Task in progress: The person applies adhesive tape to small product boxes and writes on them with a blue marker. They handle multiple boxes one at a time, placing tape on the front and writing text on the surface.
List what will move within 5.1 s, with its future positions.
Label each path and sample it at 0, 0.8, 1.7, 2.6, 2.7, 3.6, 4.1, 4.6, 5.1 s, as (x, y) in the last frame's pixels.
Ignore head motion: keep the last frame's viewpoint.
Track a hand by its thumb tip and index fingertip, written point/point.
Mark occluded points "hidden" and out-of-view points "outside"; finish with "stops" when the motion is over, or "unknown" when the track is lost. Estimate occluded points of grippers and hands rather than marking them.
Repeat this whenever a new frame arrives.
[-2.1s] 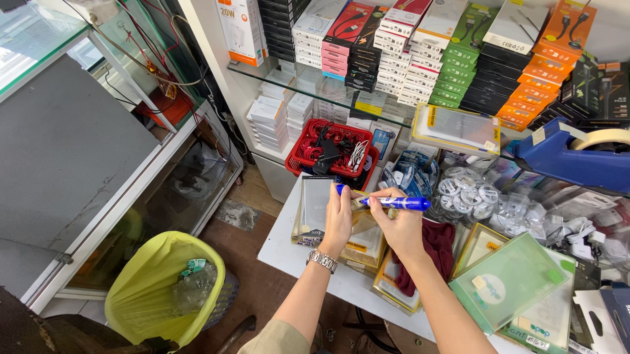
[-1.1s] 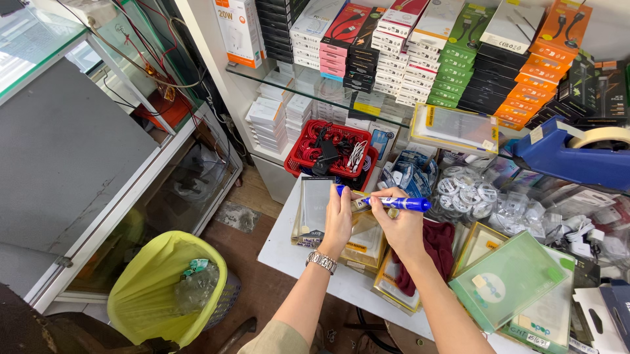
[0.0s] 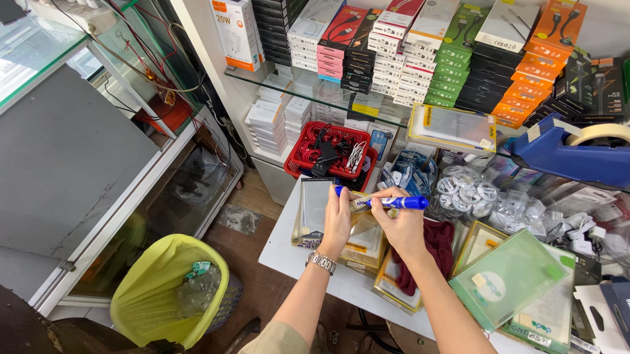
blue marker: (397, 203) (396, 202) (404, 200) (438, 196) (427, 199) (460, 204) (438, 198) (415, 186) (419, 202)
blue marker cap: (339, 190) (338, 190) (339, 192) (338, 191) (338, 193) (340, 191) (339, 199) (382, 213) (370, 209)
clear yellow-edged box with pink sticker: (362, 206) (361, 206) (364, 206) (370, 205) (371, 205) (387, 187) (384, 212) (392, 222) (388, 220)
left hand: (345, 189)/(349, 197) (345, 189)/(349, 195) (345, 190)/(349, 195) (343, 190)/(348, 198) (345, 191)/(349, 198) (363, 188)/(355, 182) (364, 201)/(344, 188) (395, 259)/(390, 198) (393, 247)/(383, 201)
right hand: (373, 200)/(376, 199) (374, 198)/(377, 196) (380, 197)/(384, 196) (414, 183)/(413, 176) (411, 186)/(411, 182) (439, 213)/(445, 177) (418, 205)/(421, 183) (396, 186)/(399, 178) (408, 193)/(413, 187)

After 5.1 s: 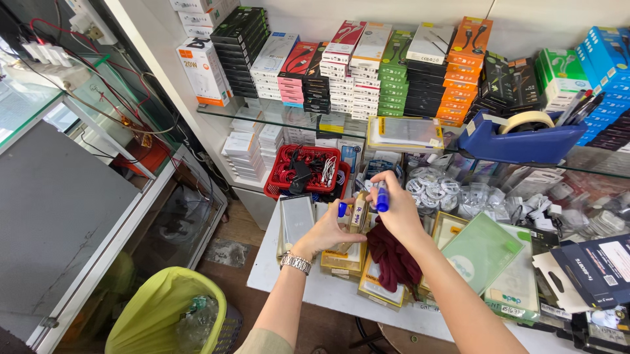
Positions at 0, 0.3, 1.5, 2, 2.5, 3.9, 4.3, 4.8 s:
blue marker: (382, 196) (376, 191) (367, 200) (399, 190) (408, 186) (390, 192) (380, 198) (413, 196)
blue marker cap: (342, 209) (339, 204) (331, 200) (351, 197) (347, 195) (339, 177) (341, 177) (358, 183)
clear yellow-edged box with pink sticker: (358, 216) (354, 214) (353, 217) (358, 217) (355, 226) (351, 226) (351, 229) (361, 232)
left hand: (365, 239)/(353, 201) (362, 222)/(344, 205) (355, 211)/(337, 203) (362, 220)/(358, 184) (371, 219)/(355, 197) (360, 188)/(347, 182) (360, 190)/(349, 182) (376, 199)/(366, 191)
right hand: (371, 189)/(375, 183) (365, 187)/(368, 182) (358, 203)/(361, 182) (376, 194)/(384, 178) (384, 188)/(393, 173) (371, 199)/(379, 179) (369, 200)/(376, 180) (392, 201)/(400, 181)

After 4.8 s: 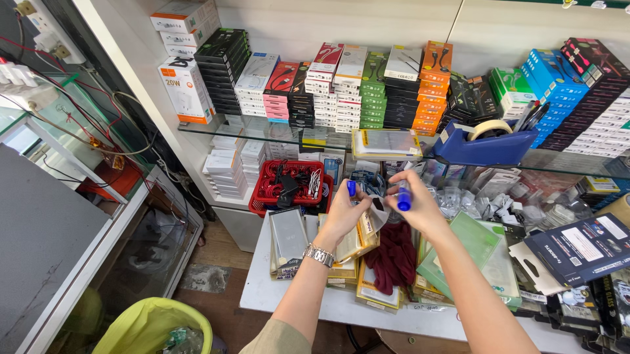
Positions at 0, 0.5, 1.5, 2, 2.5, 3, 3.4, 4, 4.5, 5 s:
blue marker: (404, 195) (402, 198) (388, 200) (394, 195) (383, 193) stops
blue marker cap: (351, 188) (353, 190) (347, 215) (335, 213) stops
clear yellow-edged box with pink sticker: (358, 234) (358, 233) (362, 230) (351, 221) stops
left hand: (370, 201)/(360, 194) (374, 203)/(366, 196) (371, 243)/(355, 212) (356, 226)/(345, 216) (357, 226)/(345, 218) (355, 224)/(341, 218) stops
right hand: (385, 201)/(391, 182) (385, 209)/(387, 191) (374, 201)/(376, 195) (376, 192)/(371, 184) (362, 203)/(365, 204) stops

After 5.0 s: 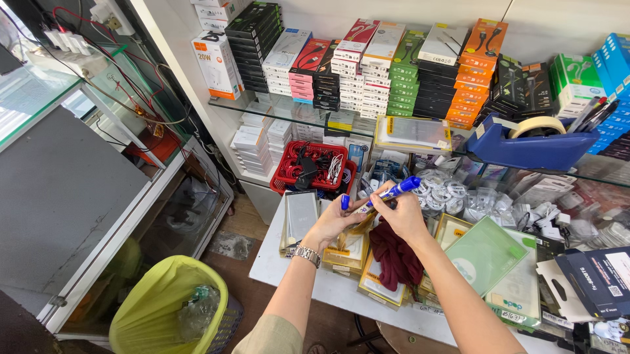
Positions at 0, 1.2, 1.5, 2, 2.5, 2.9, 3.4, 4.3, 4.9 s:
blue marker: (396, 190) (384, 195) (375, 185) (364, 190) (365, 198) (372, 204) (410, 202) (409, 210) (404, 193)
blue marker cap: (345, 202) (319, 229) (282, 220) (257, 211) (273, 205) (287, 209) (360, 214) (338, 210) (366, 214)
clear yellow-edged box with pink sticker: (362, 212) (361, 224) (315, 213) (287, 211) (300, 208) stops
left hand: (365, 215)/(351, 208) (337, 219)/(342, 221) (304, 216)/(296, 218) (276, 210)/(269, 211) (291, 206)/(285, 205) (298, 218)/(283, 204) (371, 222)/(369, 212) (352, 216)/(342, 210) (380, 219)/(376, 215)
right hand: (373, 197)/(378, 199) (370, 209)/(367, 193) (356, 184)/(357, 181) (347, 184)/(346, 186) (348, 189)/(347, 191) (355, 196)/(358, 193) (390, 193)/(392, 204) (397, 204)/(395, 195) (385, 195)/(381, 202)

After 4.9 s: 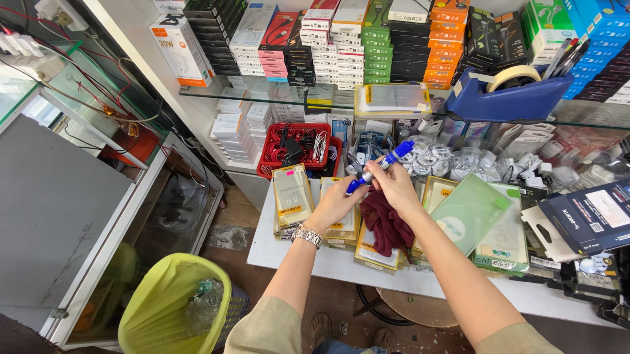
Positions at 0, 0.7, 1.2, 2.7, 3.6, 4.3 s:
blue marker: (388, 160) (377, 168) (354, 206) (348, 230) hidden hidden
clear yellow-edged box: (340, 211) (340, 211) (337, 202) (336, 187) (341, 188) (341, 188)
left hand: (367, 189)/(363, 186) (346, 192)/(334, 177) (332, 203)/(320, 190) (330, 196)/(329, 183) (448, 88)/(444, 90) (468, 75)/(467, 74)
right hand: (369, 164)/(366, 171) (361, 167)/(356, 171) (346, 215)/(351, 195) (388, 188)/(385, 184) (479, 107)/(472, 109) (469, 87)/(469, 88)

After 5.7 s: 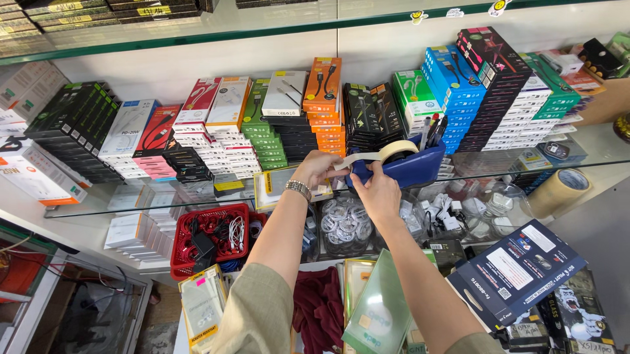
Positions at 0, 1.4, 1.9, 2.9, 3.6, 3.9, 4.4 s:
clear yellow-edged box: (251, 315) (251, 315) (251, 315) (251, 298) (204, 306) (205, 304) (208, 300)
strip of masking tape: (352, 159) (322, 215) (275, 275) (281, 286) (255, 311) (252, 308) (253, 303)
left hand: (341, 158)/(342, 162) (317, 217)/(318, 219) (258, 283)/(258, 282) (247, 295)/(232, 278) (227, 294)/(232, 276) (229, 291)/(234, 274) (230, 287)/(236, 270)
right hand: (351, 177)/(369, 169) (342, 190)/(345, 187) (284, 269)/(287, 266) (293, 283)/(293, 281) (269, 300)/(273, 296) (258, 301)/(262, 297) (258, 296)/(263, 292)

